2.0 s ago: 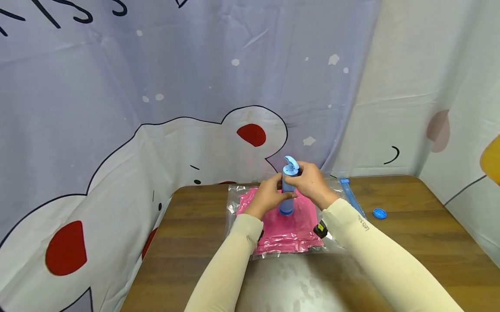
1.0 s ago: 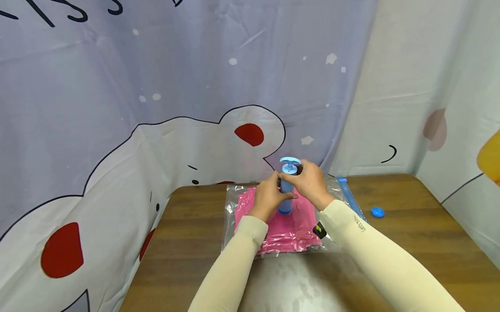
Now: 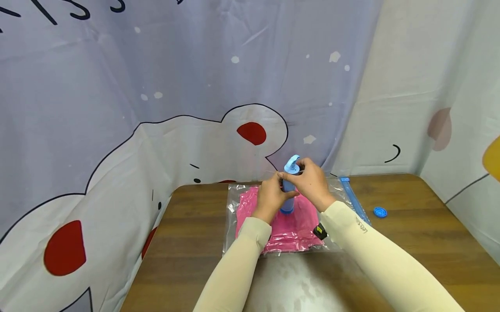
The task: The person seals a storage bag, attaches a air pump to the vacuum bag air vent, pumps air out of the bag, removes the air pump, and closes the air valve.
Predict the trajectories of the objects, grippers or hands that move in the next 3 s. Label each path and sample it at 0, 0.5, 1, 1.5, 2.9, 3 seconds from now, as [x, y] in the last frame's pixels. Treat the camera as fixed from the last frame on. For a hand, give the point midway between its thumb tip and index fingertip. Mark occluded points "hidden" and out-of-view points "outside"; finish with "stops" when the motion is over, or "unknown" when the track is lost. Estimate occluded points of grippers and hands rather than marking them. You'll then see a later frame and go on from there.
right hand: [286, 169] [284, 173] [284, 168] [287, 170] [285, 180] [285, 181]

